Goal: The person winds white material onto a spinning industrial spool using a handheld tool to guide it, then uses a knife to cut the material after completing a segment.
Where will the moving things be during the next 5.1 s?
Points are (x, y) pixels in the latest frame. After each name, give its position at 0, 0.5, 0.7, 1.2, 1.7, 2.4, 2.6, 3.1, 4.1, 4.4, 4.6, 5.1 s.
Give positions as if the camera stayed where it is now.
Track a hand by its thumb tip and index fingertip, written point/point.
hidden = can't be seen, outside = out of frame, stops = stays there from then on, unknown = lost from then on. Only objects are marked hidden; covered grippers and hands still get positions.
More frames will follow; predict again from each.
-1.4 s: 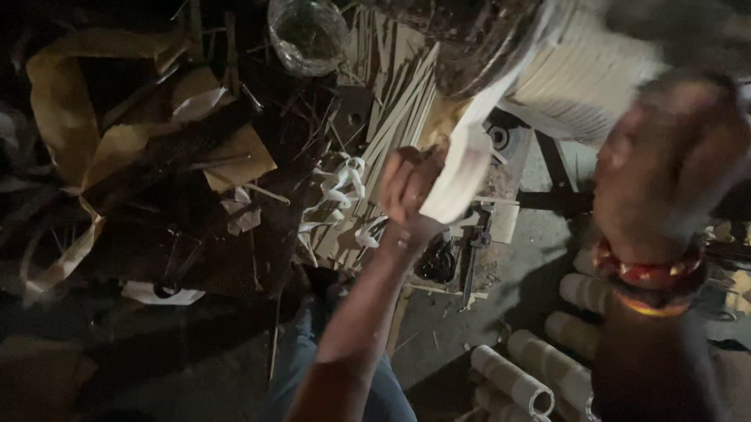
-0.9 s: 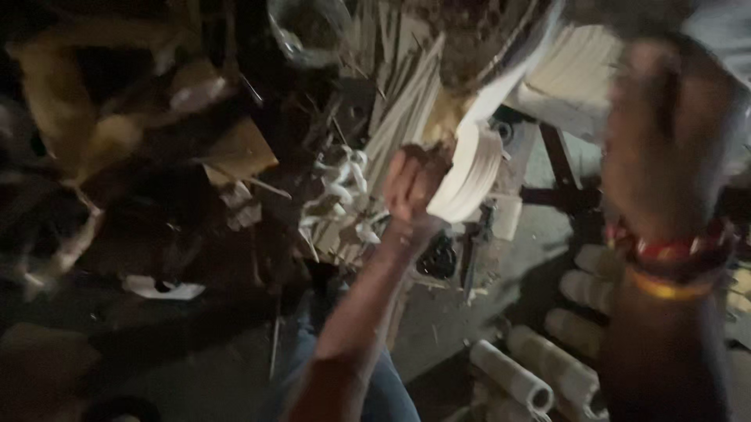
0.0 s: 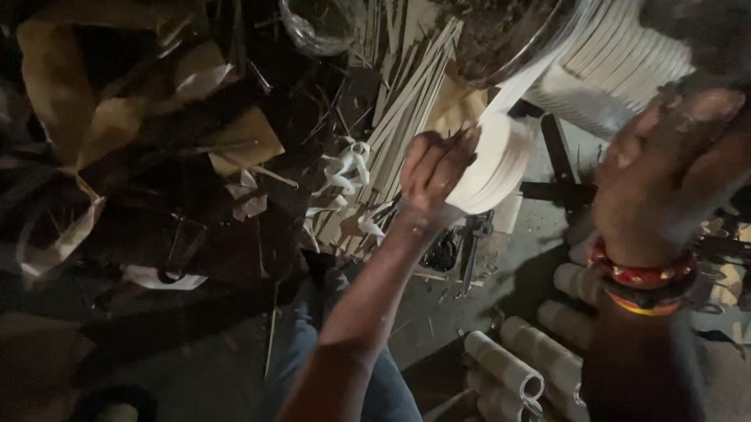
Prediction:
small roll of white tape: (489, 163) (492, 166) (492, 168) (490, 156) (495, 162) (504, 156) (486, 148) (508, 140) (493, 158) (481, 175) (490, 182) (467, 182)
large ribbed winding spool: (610, 59) (606, 70) (588, 80) (557, 81) (577, 74) (621, 78) (566, 67) (579, 73) (672, 64) stops
left hand: (484, 157)/(473, 136) (488, 151)/(474, 141) (487, 157)/(473, 142) (491, 148)/(476, 128) (487, 151)/(477, 142) (494, 140)/(493, 115) (484, 140)/(467, 124) (490, 139)/(480, 115) (502, 149)/(484, 128) (514, 172)/(475, 149) (515, 174)/(467, 143) (489, 82)/(491, 60)
right hand: (646, 95)/(629, 128) (664, 95)/(635, 107) (646, 121)/(628, 141) (645, 86)/(614, 115) (657, 85)/(617, 122) (621, 69)/(593, 115) (620, 43)/(593, 102) (652, 51)/(621, 116) (509, 146)/(480, 143) (517, 164)/(455, 146) (531, 142)/(458, 114) (512, 158)/(471, 133)

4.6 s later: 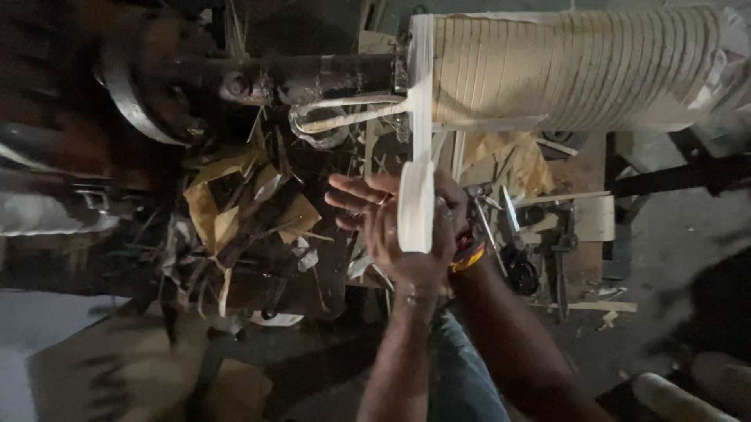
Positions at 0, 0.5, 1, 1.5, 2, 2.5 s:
small roll of white tape: (417, 206) (415, 210) (416, 218) (417, 270) (422, 288) (422, 320)
left hand: (432, 195)/(400, 182) (407, 133)/(408, 116) (428, 112)/(437, 107) (427, 128)/(430, 132) (427, 150)/(428, 152) (438, 184)/(431, 195)
right hand: (428, 170)/(372, 168) (448, 180)/(403, 173) (453, 195)/(414, 181) (451, 242)/(411, 231) (449, 265)/(414, 257) (452, 298)/(424, 299)

